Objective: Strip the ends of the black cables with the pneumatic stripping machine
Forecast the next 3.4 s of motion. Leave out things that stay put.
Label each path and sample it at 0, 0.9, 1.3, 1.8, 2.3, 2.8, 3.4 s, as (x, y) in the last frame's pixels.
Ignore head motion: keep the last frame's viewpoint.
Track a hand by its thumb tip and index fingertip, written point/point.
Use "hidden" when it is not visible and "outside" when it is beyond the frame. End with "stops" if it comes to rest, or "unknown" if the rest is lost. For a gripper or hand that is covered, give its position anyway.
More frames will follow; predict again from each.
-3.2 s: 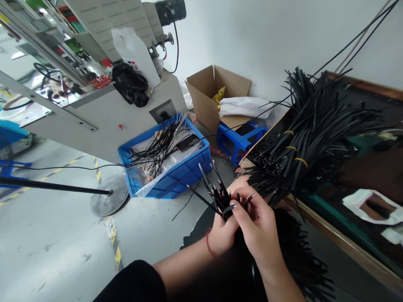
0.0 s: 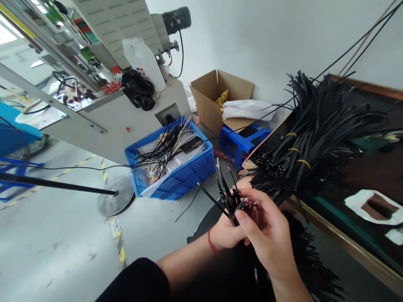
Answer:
right hand: (237, 210)/(238, 193) (271, 241)/(241, 214) (238, 222)/(240, 206) (249, 210)/(246, 201) (259, 207)/(251, 206) (248, 211)/(243, 211) (269, 214)/(263, 209)

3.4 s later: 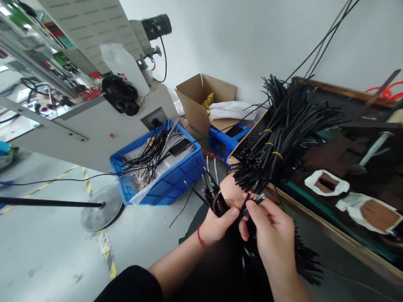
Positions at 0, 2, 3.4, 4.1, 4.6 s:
bundle of black cables: (220, 206) (214, 210) (222, 215) (224, 213) (226, 211)
left hand: (238, 208)/(247, 222) (249, 219)/(238, 217) (258, 230)/(242, 223) (255, 222)/(250, 218) (237, 218)/(242, 222)
right hand: (247, 202)/(243, 199) (216, 208)/(215, 198) (227, 211)/(228, 214) (232, 203)/(232, 219) (248, 201)/(243, 215)

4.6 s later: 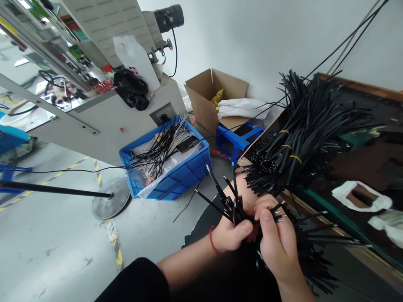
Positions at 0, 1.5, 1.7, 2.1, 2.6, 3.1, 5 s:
bundle of black cables: (238, 216) (236, 215) (236, 215) (236, 214) (234, 213) (229, 208) (243, 233)
left hand: (250, 225)/(254, 228) (249, 220)/(254, 223) (249, 221)/(255, 222) (250, 221)/(254, 221) (249, 216)/(252, 222) (237, 201)/(245, 209) (238, 204)/(240, 218)
right hand: (263, 207)/(257, 221) (265, 207)/(262, 224) (266, 206)/(262, 222) (267, 206)/(262, 222) (265, 207)/(258, 222) (246, 205)/(239, 214) (337, 255)/(317, 257)

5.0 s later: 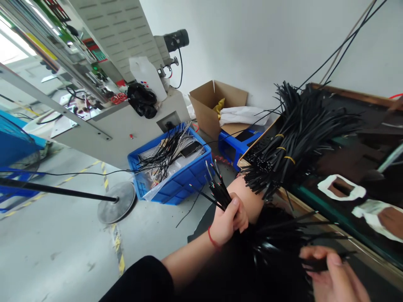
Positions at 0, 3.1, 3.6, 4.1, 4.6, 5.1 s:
bundle of black cables: (242, 228) (275, 245) (259, 238) (245, 234) (240, 238) (229, 237)
right hand: (330, 249)/(314, 254) (336, 236)/(317, 227) (315, 228)/(305, 224) (307, 224)/(300, 225) (307, 228)/(302, 227) (305, 230)/(291, 239)

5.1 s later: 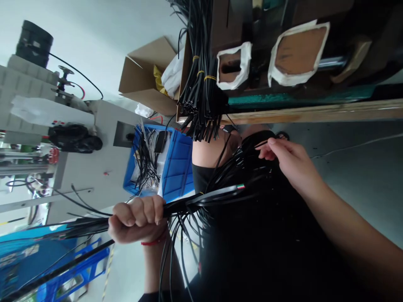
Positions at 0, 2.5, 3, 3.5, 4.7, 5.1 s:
bundle of black cables: (183, 206) (210, 190) (204, 189) (181, 204) (163, 225) (187, 218)
right hand: (265, 139)/(260, 156) (202, 209)/(214, 202) (199, 209)/(209, 202) (222, 194)/(226, 197) (240, 186)/(237, 187) (234, 165)/(241, 183)

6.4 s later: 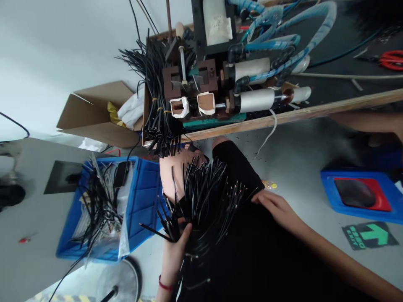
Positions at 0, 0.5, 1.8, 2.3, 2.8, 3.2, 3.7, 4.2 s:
bundle of black cables: (195, 220) (196, 229) (185, 194) (193, 204) (182, 209) (169, 203) (171, 205) (169, 196)
left hand: (191, 222)/(185, 220) (190, 224)/(187, 222) (182, 205)/(182, 195) (171, 196)/(170, 187) (133, 187)/(137, 186) (109, 181)/(108, 180) (107, 185)/(105, 184) (102, 196)/(98, 197)
right hand: (254, 194)/(249, 201) (245, 178)/(234, 186) (198, 200)/(194, 197) (213, 189)/(208, 177) (221, 180)/(223, 197) (224, 219)/(214, 216) (238, 203)/(246, 212) unknown

